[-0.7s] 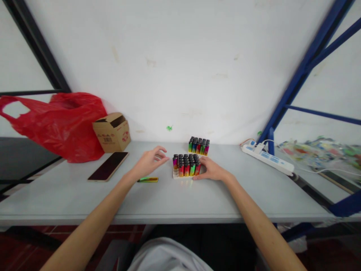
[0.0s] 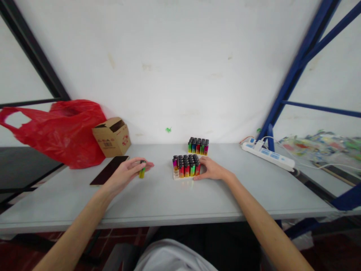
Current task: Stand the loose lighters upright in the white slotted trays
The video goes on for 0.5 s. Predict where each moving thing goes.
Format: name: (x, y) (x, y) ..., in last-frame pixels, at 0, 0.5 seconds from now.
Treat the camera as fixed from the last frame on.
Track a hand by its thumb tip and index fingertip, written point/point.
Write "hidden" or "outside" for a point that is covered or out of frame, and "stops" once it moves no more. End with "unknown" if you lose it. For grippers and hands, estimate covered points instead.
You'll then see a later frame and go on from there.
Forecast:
green and yellow lighter: (142, 170) (164, 159)
left hand: (146, 164)/(146, 162) (167, 150)/(166, 161)

